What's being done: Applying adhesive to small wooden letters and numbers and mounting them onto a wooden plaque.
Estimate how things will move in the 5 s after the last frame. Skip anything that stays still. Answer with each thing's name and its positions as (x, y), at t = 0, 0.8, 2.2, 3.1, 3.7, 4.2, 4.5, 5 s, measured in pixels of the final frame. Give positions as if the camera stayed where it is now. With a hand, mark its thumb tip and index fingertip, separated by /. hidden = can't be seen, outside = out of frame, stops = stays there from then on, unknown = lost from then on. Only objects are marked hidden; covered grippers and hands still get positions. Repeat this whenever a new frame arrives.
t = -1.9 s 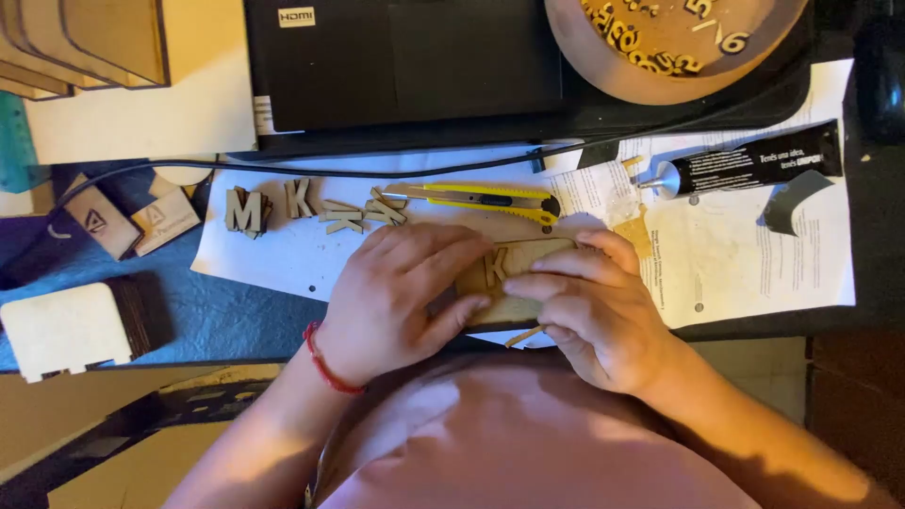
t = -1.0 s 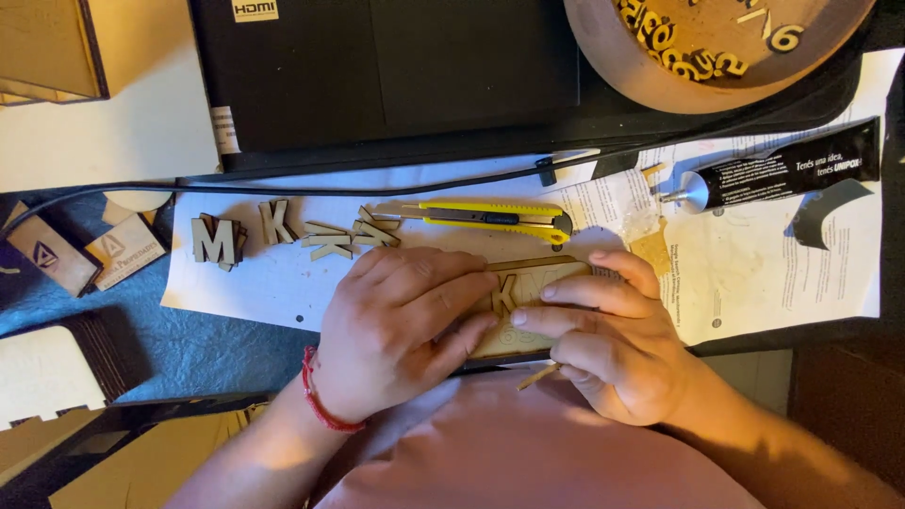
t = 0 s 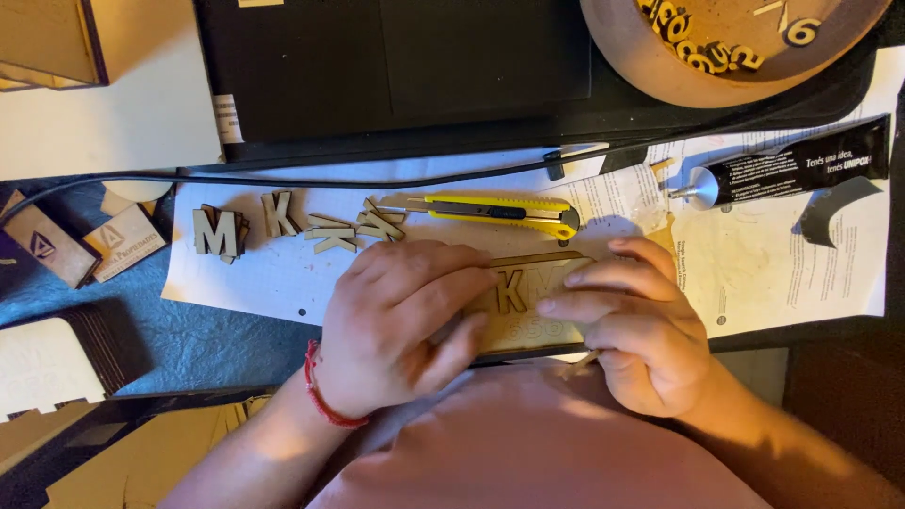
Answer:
thin wooden applicator stick: (585, 361) (563, 371) (546, 366) (546, 366) (622, 289) (695, 243) (679, 223) (657, 230)
left hand: (483, 314)/(488, 280) (490, 309)/(494, 281) (503, 300)/(513, 274) (512, 299)/(524, 267) (343, 312)/(369, 297) (226, 355)/(260, 365) (233, 373)/(252, 381) (215, 319)/(216, 337)
right hand: (616, 354)/(592, 340) (570, 378)/(580, 352) (564, 337)/(567, 347) (571, 330)/(570, 347) (662, 373)/(645, 345) (709, 262)/(727, 252) (683, 241)/(702, 235) (672, 251)/(677, 235)

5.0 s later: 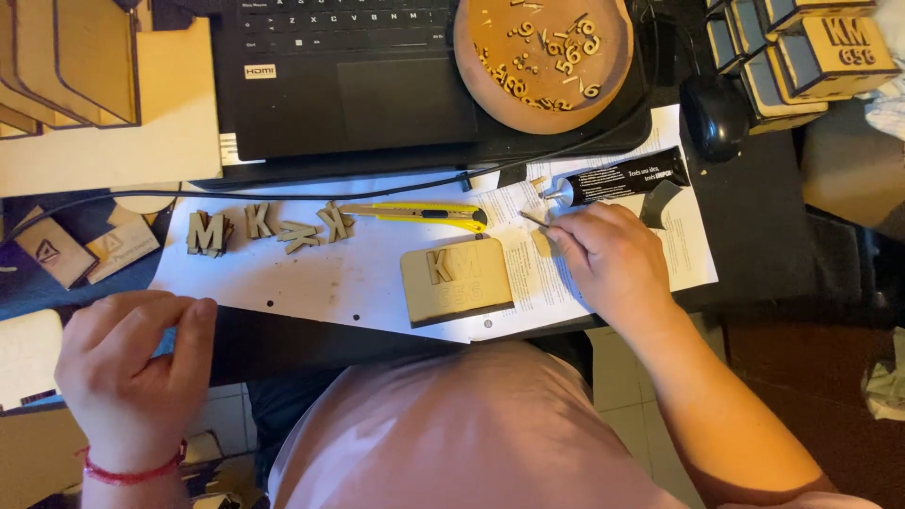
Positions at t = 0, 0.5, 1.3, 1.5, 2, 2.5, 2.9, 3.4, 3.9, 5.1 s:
wooden letter M: (205, 230) (205, 230) (209, 236) (208, 235) (340, 293) (509, 332) (529, 336) (550, 350) (551, 356) (550, 361)
thin wooden applicator stick: (540, 222) (569, 226) (614, 231) (609, 241) (552, 324) (580, 318) (604, 319) (587, 360) (605, 341) (617, 387)
left hand: (197, 294)/(195, 311) (187, 255)/(190, 248) (217, 263)/(206, 206) (215, 253)/(211, 223) (318, 345)/(313, 262) (481, 379)/(501, 302) (496, 377)/(522, 312) (511, 400)/(545, 318) (518, 402)/(549, 326) (510, 412)/(547, 319)
right hand: (552, 235)/(555, 226) (637, 228)/(630, 222) (624, 243)/(605, 246) (619, 254)/(600, 256) (548, 334)/(560, 325) (587, 317)/(594, 318) (632, 323)/(636, 321) (626, 362)/(623, 354) (641, 347)/(646, 342) (646, 386)/(667, 381)

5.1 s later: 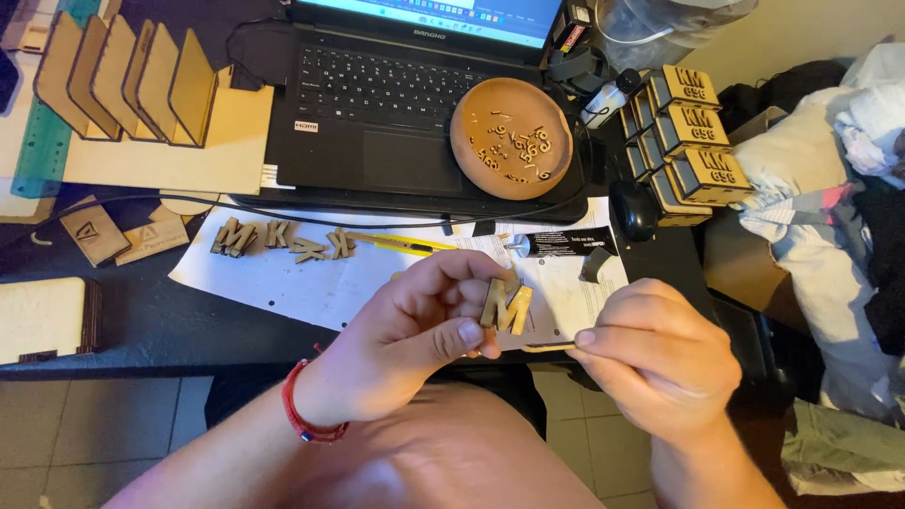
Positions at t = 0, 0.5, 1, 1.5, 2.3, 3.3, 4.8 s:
thin wooden applicator stick: (552, 346) (551, 306) (537, 338) (530, 337) (528, 348) (511, 322) (517, 309)
left hand: (479, 327)/(506, 276) (482, 335)/(506, 289) (476, 332)/(500, 288) (479, 334)/(500, 290) (470, 332)/(487, 286) (476, 328)/(483, 280) (489, 329)/(498, 283)
right hand: (571, 345)/(584, 339) (569, 307)/(575, 302) (568, 334)/(576, 328) (561, 341)/(559, 331) (541, 356)/(535, 344) (517, 337)/(524, 334) (533, 330)/(531, 324)

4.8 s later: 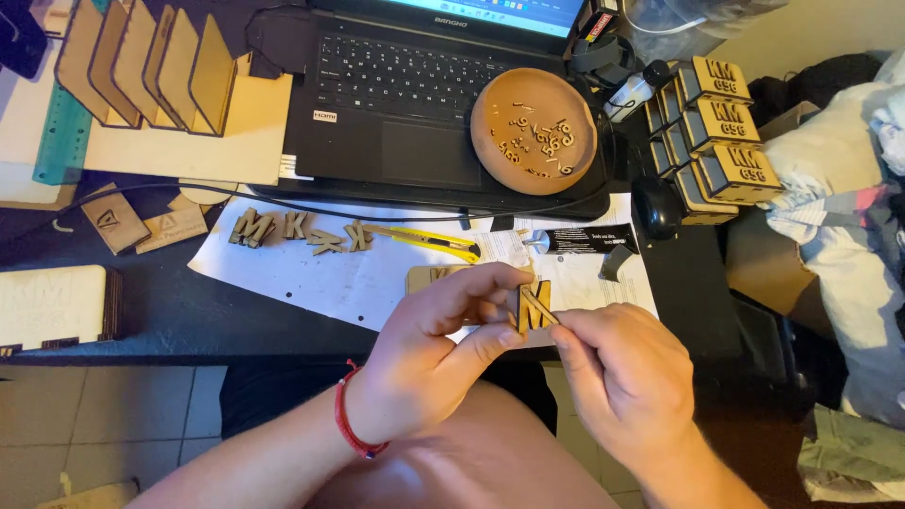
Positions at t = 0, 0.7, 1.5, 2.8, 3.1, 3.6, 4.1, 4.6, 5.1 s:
wooden letter M: (534, 307) (537, 312) (540, 323) (542, 349) (537, 338) (539, 335) (542, 335) (404, 291) (471, 288)
thin wooden applicator stick: (543, 310) (551, 342) (585, 294) (552, 322) (561, 304) (566, 305) (565, 325) (607, 338) (526, 297)
left hand: (515, 329)/(525, 283) (515, 336)/(524, 289) (513, 341)/(529, 293) (509, 354)/(541, 313) (508, 347)/(539, 306) (506, 342)/(535, 300) (522, 356)/(536, 306) (396, 314)/(389, 269) (473, 291)/(480, 266)
right hand: (559, 332)/(557, 325) (568, 359)/(564, 342) (612, 307)/(620, 290) (597, 320)/(578, 302) (606, 299)/(589, 286) (605, 311)/(597, 288) (592, 340)/(593, 318) (617, 340)/(618, 337) (538, 305)/(537, 300)

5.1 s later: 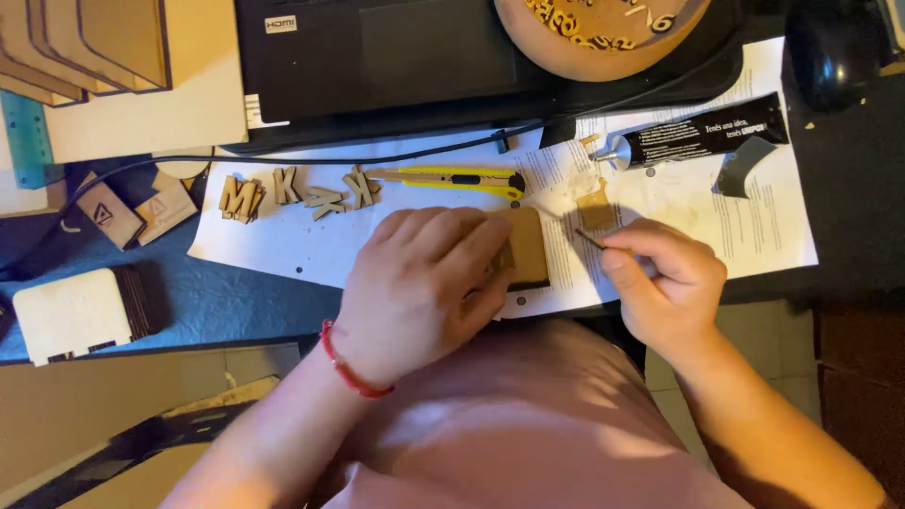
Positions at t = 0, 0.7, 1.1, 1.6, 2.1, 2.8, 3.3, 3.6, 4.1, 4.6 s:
wooden letter M: (498, 260) (494, 220) (497, 207) (495, 205) (494, 204) (489, 198) (487, 192) (498, 236) (495, 226) (493, 226)
thin wooden applicator stick: (593, 239) (537, 276) (536, 287) (537, 286) (535, 288) (540, 288) (550, 283) (551, 288) (556, 275) (543, 286)
left hand: (502, 262)/(509, 228) (513, 239)/(512, 188) (483, 209)/(493, 200) (483, 208)/(492, 199) (482, 207)/(490, 196) (467, 200)/(478, 203) (458, 198)/(473, 203) (429, 206)/(437, 225) (441, 208)/(444, 200) (367, 239)/(369, 257)
right hand: (609, 252)/(609, 241) (553, 264)/(551, 262) (551, 275)/(557, 278) (550, 262)/(557, 272) (557, 256)/(556, 277) (559, 255)/(561, 275) (566, 246)/(569, 277) (570, 252)/(572, 279) (571, 256)/(569, 264) (560, 263)/(552, 274)

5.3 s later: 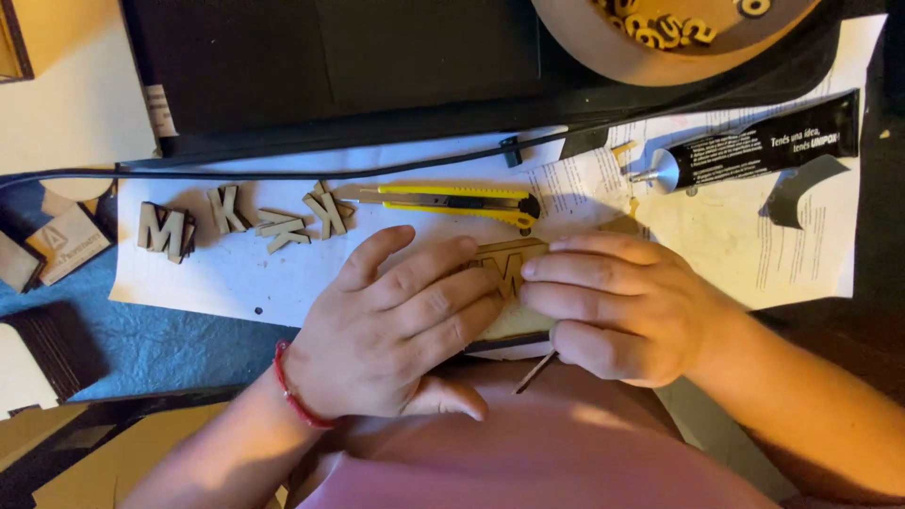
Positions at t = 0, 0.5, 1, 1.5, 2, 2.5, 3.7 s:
rounded wooden plaque box: (496, 294) (494, 290) (492, 290) (492, 290) (488, 289) (486, 285) (477, 283)
thin wooden applicator stick: (536, 372) (522, 366) (516, 357) (516, 354) (529, 367) (537, 376) (542, 371)
left hand: (487, 418)/(502, 298) (487, 400)/(497, 294) (487, 382)/(493, 300) (486, 378)/(492, 300) (463, 400)/(489, 309) (452, 334)/(473, 307) (407, 337)/(435, 315)
right hand: (570, 343)/(560, 336) (558, 350)/(551, 338) (554, 332)/(548, 332) (553, 325)/(549, 327) (551, 346)/(555, 340) (561, 344)/(557, 342) (560, 340)/(564, 337)

